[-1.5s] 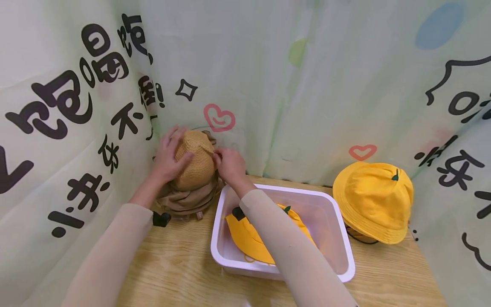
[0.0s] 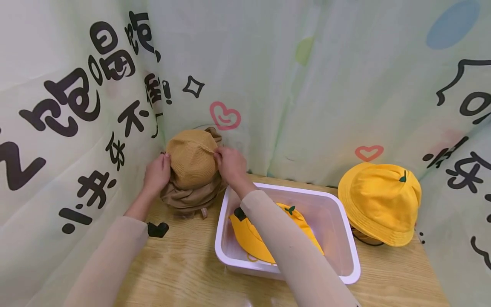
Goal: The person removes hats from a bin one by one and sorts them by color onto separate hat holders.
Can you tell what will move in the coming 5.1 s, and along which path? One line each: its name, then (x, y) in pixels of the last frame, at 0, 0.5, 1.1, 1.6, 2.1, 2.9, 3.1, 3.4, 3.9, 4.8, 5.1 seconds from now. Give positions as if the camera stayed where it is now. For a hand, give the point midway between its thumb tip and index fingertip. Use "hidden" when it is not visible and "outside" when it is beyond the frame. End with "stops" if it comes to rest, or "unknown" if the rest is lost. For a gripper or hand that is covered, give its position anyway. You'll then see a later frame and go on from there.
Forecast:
yellow bucket hat with green sprout: (259, 238) (259, 238) (259, 238) (259, 238) (259, 238) (259, 238) (259, 238) (259, 238) (259, 238) (286, 243) (284, 245)
left hand: (176, 159) (215, 146) (216, 146) (215, 147) (231, 164) (248, 210) (252, 221) (258, 235) (260, 240) stops
right hand: (221, 153) (225, 153) (225, 155) (236, 156) (264, 168) (286, 192) (289, 198) (297, 208) (302, 217) (300, 222) (297, 227)

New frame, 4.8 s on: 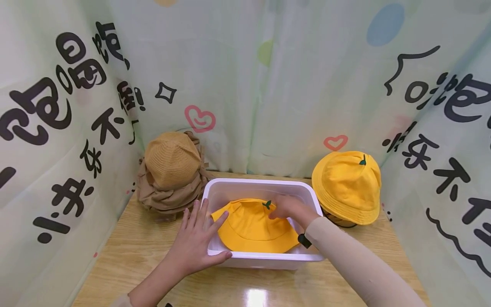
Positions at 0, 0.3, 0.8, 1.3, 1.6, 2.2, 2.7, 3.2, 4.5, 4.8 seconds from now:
yellow bucket hat with green sprout: (255, 226) (254, 228) (252, 230) (253, 229) (256, 225) (262, 205) (270, 187) (292, 172) (371, 151) (389, 150)
right hand: (278, 213) (275, 218) (272, 216) (268, 211) (271, 204) (280, 185) (295, 167) (315, 149) (410, 119) (431, 117)

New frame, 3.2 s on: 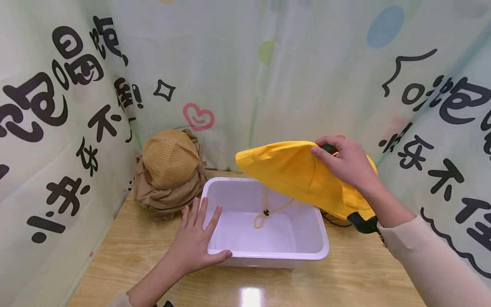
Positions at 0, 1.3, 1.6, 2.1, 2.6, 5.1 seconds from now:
yellow bucket hat with green sprout: (298, 172) (371, 151) (386, 150) (406, 147) (408, 142) (371, 160)
right hand: (315, 149) (408, 121) (428, 119) (450, 113) (446, 110) (409, 130)

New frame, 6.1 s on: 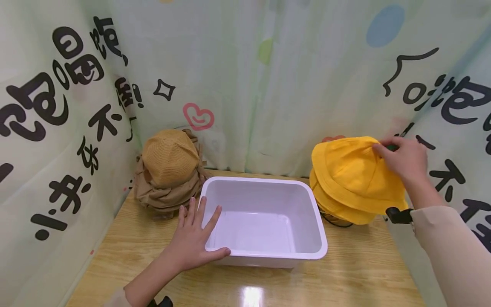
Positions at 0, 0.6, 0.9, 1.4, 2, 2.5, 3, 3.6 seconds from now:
yellow bucket hat with green sprout: (357, 173) (354, 181) (355, 182) (359, 175) (347, 179) (346, 181) (346, 180) hidden
left hand: (234, 226) (322, 172) (340, 170) (346, 156) (358, 171) (354, 177) (362, 178) unknown
right hand: (376, 147) (379, 150) (379, 163) (389, 153) (367, 167) (364, 172) (366, 167) unknown

